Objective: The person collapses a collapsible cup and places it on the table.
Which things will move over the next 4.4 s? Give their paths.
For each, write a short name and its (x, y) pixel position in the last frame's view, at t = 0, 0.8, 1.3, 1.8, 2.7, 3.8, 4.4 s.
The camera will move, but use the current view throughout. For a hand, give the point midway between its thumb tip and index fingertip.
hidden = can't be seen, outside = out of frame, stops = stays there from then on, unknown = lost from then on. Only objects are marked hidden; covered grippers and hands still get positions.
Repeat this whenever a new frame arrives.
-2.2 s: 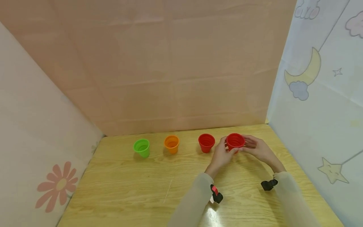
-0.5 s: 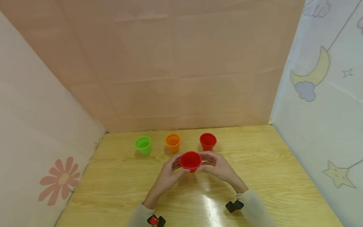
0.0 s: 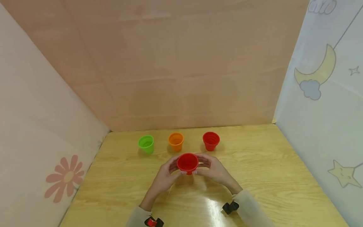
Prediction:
red collapsible silicone cup: (188, 163) (189, 165) (191, 168) (193, 169) (192, 169) (194, 166) (196, 168)
right hand: (195, 166) (195, 167) (197, 167) (200, 168) (202, 165) (204, 164) (205, 165)

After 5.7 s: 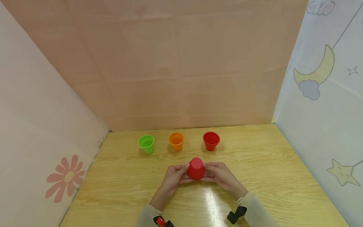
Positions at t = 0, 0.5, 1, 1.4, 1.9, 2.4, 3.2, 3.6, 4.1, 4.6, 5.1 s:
left hand: (193, 167) (194, 167) (197, 169) (197, 169) (198, 170) (198, 174) (194, 170) (196, 171) (198, 173) stops

